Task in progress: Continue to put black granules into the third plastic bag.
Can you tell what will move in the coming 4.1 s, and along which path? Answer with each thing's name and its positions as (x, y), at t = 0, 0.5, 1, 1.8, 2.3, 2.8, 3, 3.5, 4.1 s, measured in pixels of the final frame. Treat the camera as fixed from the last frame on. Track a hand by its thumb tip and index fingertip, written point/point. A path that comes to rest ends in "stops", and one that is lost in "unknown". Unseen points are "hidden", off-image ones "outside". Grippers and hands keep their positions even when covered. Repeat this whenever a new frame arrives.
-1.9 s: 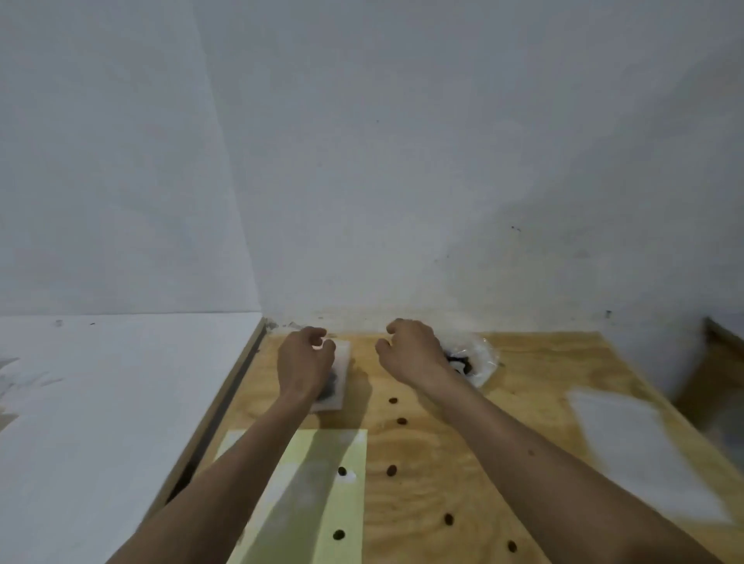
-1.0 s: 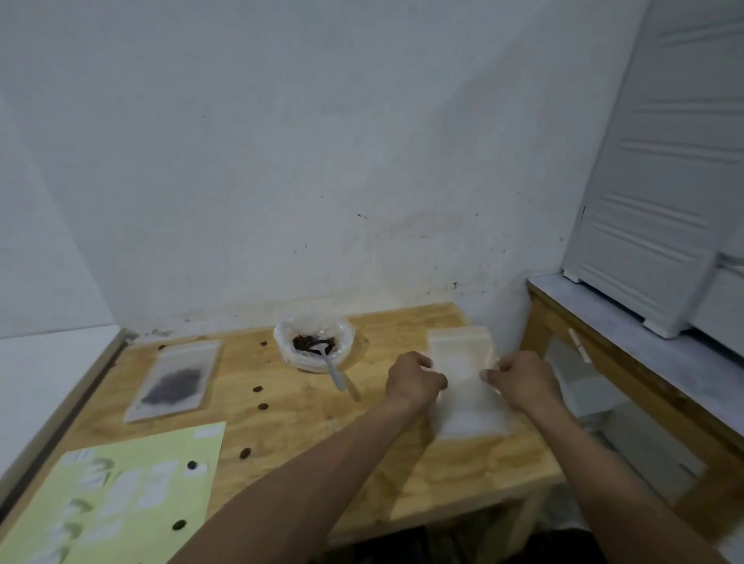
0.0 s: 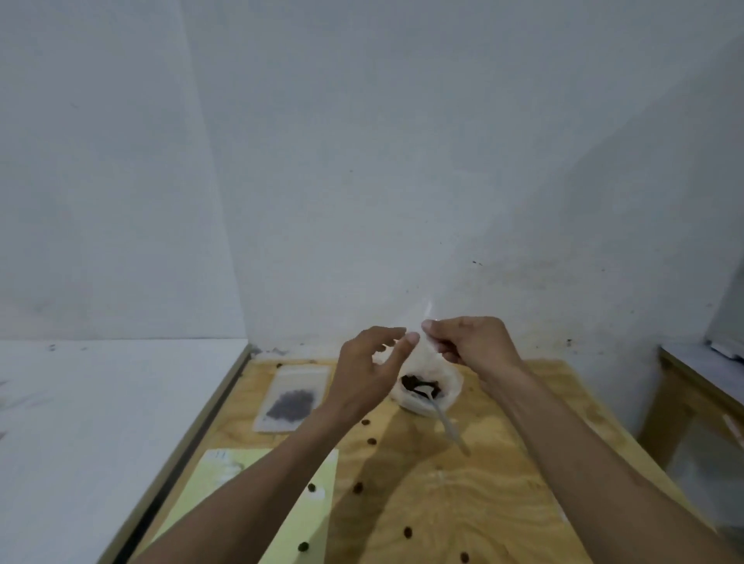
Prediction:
clear plastic zip bag: (423, 352) (386, 359) (386, 380) (398, 362) (394, 366) (382, 368) (377, 395) (410, 370) (379, 381)
metal spoon: (442, 415) (442, 415) (442, 415) (442, 415) (442, 415) (443, 419) (435, 389) (458, 380) (459, 368)
left hand: (416, 337)/(410, 337) (371, 328)/(376, 340) (365, 350)/(363, 369) (409, 393)/(398, 315) (414, 391)/(391, 346) (412, 371)/(375, 337) (422, 361)/(391, 358) (448, 350)/(410, 356) (419, 353)/(388, 349)
right hand: (424, 325)/(431, 337) (381, 352)/(388, 362) (421, 350)/(428, 365) (408, 342)/(403, 339) (393, 362)/(415, 374) (459, 433)/(432, 407) (447, 400)/(439, 394) (484, 368)/(485, 394) (494, 363)/(478, 375)

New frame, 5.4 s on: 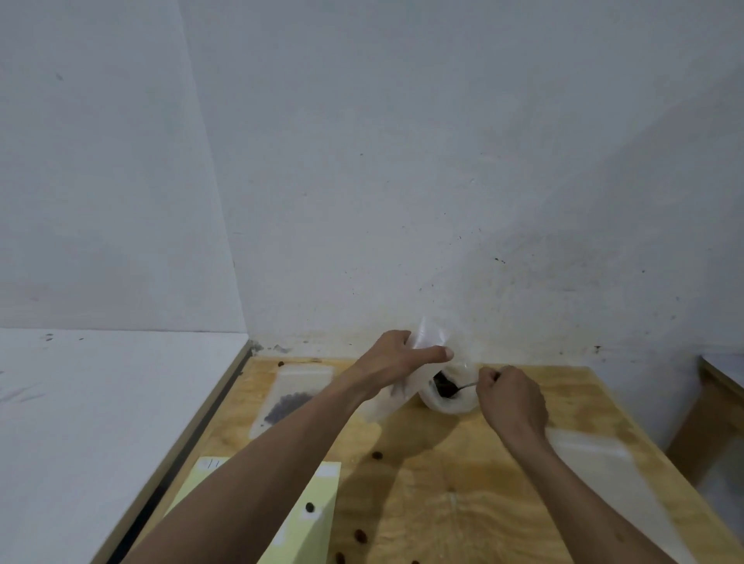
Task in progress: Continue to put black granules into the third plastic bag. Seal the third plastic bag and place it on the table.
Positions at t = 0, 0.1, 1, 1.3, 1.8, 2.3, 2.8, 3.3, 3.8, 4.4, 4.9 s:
clear plastic zip bag: (403, 379) (402, 380) (369, 412) (373, 407) (381, 394) (377, 402) (369, 412) (367, 403) (355, 388) (382, 396) (388, 416)
metal spoon: (467, 386) (469, 388) (447, 336) (457, 329) (455, 377) (468, 383) (460, 344) (458, 333) (434, 397) (448, 416) (448, 416)
left hand: (450, 350)/(416, 360) (446, 352)/(411, 359) (414, 380)/(387, 347) (420, 380)/(398, 363) (425, 366)/(394, 371) (423, 375)/(403, 364) (415, 381)/(383, 350) (415, 366)/(391, 352) (390, 335)/(360, 328) (373, 332)/(383, 337) (379, 345)/(382, 352)
right hand: (496, 372)/(496, 398) (500, 379)/(497, 406) (477, 322)/(465, 344) (482, 316)/(478, 335) (478, 362)/(479, 383) (503, 378)/(483, 396) (495, 334)/(476, 350) (482, 324)/(474, 339) (460, 436)/(443, 416) (418, 353)/(420, 373) (391, 352)/(395, 356)

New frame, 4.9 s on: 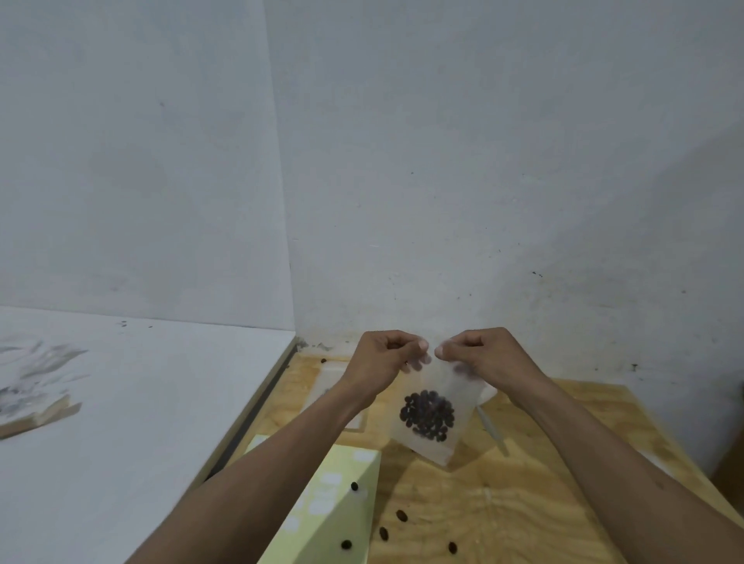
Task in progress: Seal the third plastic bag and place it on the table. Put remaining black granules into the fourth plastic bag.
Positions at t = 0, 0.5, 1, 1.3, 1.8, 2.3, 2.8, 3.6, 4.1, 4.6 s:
clear plastic zip bag: (430, 407) (406, 410) (361, 386) (347, 387) (341, 393) (348, 390) (340, 390) stops
clear plastic zip bag: (653, 467) (653, 467) (653, 467) (653, 467) (653, 467) (653, 467) (653, 467) (652, 488) (588, 376) (480, 371)
left hand: (423, 342)/(426, 350) (398, 345)/(402, 348) (347, 330)/(348, 335) (328, 373)/(324, 376) (320, 387)/(320, 389) (328, 370)/(314, 363) (453, 355)/(457, 350) (618, 471)/(582, 465) (557, 352)/(562, 349) (493, 367)/(468, 334)
right hand: (435, 349)/(438, 352) (426, 355)/(433, 374) (380, 392)/(381, 398) (364, 389)/(364, 393) (348, 393)/(364, 407) (357, 386)/(369, 402) (530, 380)/(549, 396) (678, 493)/(698, 515) (631, 359)/(614, 385) (483, 336)/(485, 353)

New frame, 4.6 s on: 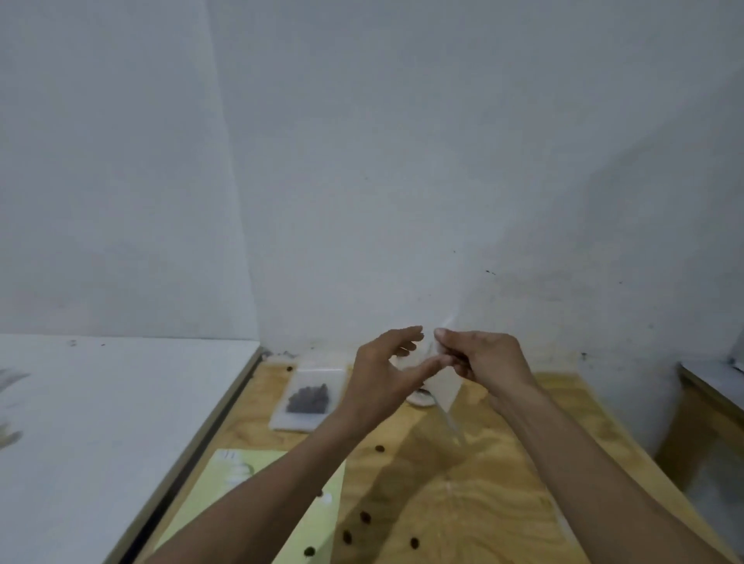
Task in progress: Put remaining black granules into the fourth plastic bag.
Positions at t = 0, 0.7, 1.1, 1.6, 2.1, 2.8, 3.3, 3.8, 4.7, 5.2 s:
clear plastic zip bag: (435, 366) (408, 375) (413, 363) (398, 366) (400, 371) (392, 405) (411, 387) (386, 401) (375, 409) (387, 405)
metal spoon: (449, 419) (449, 419) (449, 419) (449, 419) (449, 419) (447, 376) (465, 386) (465, 375) (449, 346) (457, 382)
left hand: (445, 361)/(423, 331) (376, 357)/(387, 356) (404, 352)/(400, 346) (404, 397)/(391, 330) (419, 390)/(397, 345) (424, 353)/(395, 366) (455, 356)/(437, 362) (428, 371)/(407, 364) (417, 374)/(393, 372) (428, 371)/(410, 379)
right hand: (437, 332)/(440, 349) (413, 358)/(416, 365) (420, 349)/(415, 348) (417, 352)/(419, 345) (397, 369)/(393, 368) (458, 375)/(460, 383) (494, 368)/(493, 391) (496, 369)/(478, 380) (461, 340)/(462, 356) (490, 378)/(473, 398)

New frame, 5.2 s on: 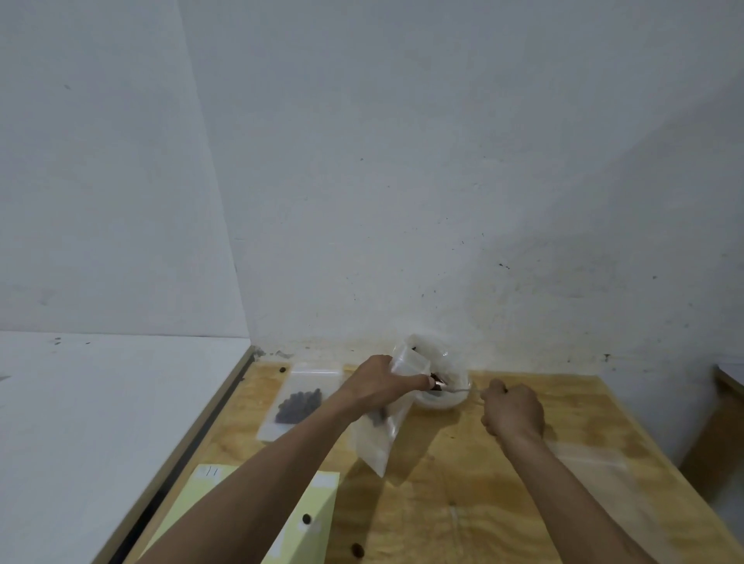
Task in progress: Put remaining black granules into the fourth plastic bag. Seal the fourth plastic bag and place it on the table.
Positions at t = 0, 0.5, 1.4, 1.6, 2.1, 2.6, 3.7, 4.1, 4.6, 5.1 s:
clear plastic zip bag: (386, 416) (376, 422) (384, 418) (389, 412) (377, 416) (366, 417) (366, 422) (351, 433) (325, 408) (309, 403)
metal spoon: (465, 390) (471, 355) (465, 382) (467, 387) (479, 360) (446, 329) (452, 423) stops
left hand: (432, 380)/(412, 387) (423, 385)/(401, 364) (433, 381)/(409, 387) (434, 374)/(414, 381) (427, 380)/(401, 371) (415, 375)/(386, 367) (368, 349)/(371, 358) (354, 356)/(361, 367) (316, 338)/(320, 347) (294, 390)/(284, 394)
right hand: (502, 386)/(483, 408) (515, 346)/(494, 362) (481, 365)/(485, 385) (502, 372)/(497, 402) (523, 353)/(501, 368) (478, 312)/(473, 337) (382, 354)/(385, 346) (363, 361)/(372, 381) (358, 359)/(386, 385) (329, 412)/(325, 417)

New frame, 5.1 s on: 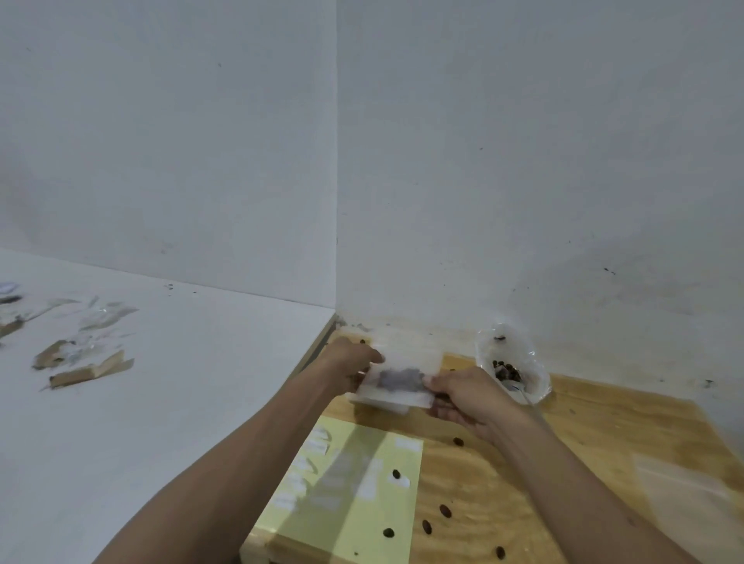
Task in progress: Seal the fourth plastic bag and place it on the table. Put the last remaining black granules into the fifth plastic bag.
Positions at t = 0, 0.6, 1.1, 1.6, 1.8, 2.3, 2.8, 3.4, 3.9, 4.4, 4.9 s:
clear plastic zip bag: (401, 372) (385, 368) (402, 380) stops
clear plastic zip bag: (692, 509) (692, 509) (692, 509) (692, 509) (706, 539) (654, 417) (570, 359) (522, 357) (521, 353) (508, 366) (515, 362)
left hand: (385, 359)/(373, 362) (366, 367)/(358, 354) (382, 349)/(372, 340) (657, 490)/(644, 484) (676, 511)/(662, 503) (654, 385)/(654, 390) (564, 374)/(559, 349) (509, 323)/(511, 336) (496, 334)/(508, 345) (540, 334)/(520, 300) (500, 396)/(512, 313)
right hand: (423, 383)/(418, 388) (404, 377)/(411, 395) (454, 359)/(455, 373) (711, 502)/outside (726, 540)/outside (732, 415)/(714, 427) (595, 344)/(594, 353) (515, 346)/(521, 355) (548, 337)/(550, 348) (538, 333)/(518, 342) (520, 366)/(524, 353)

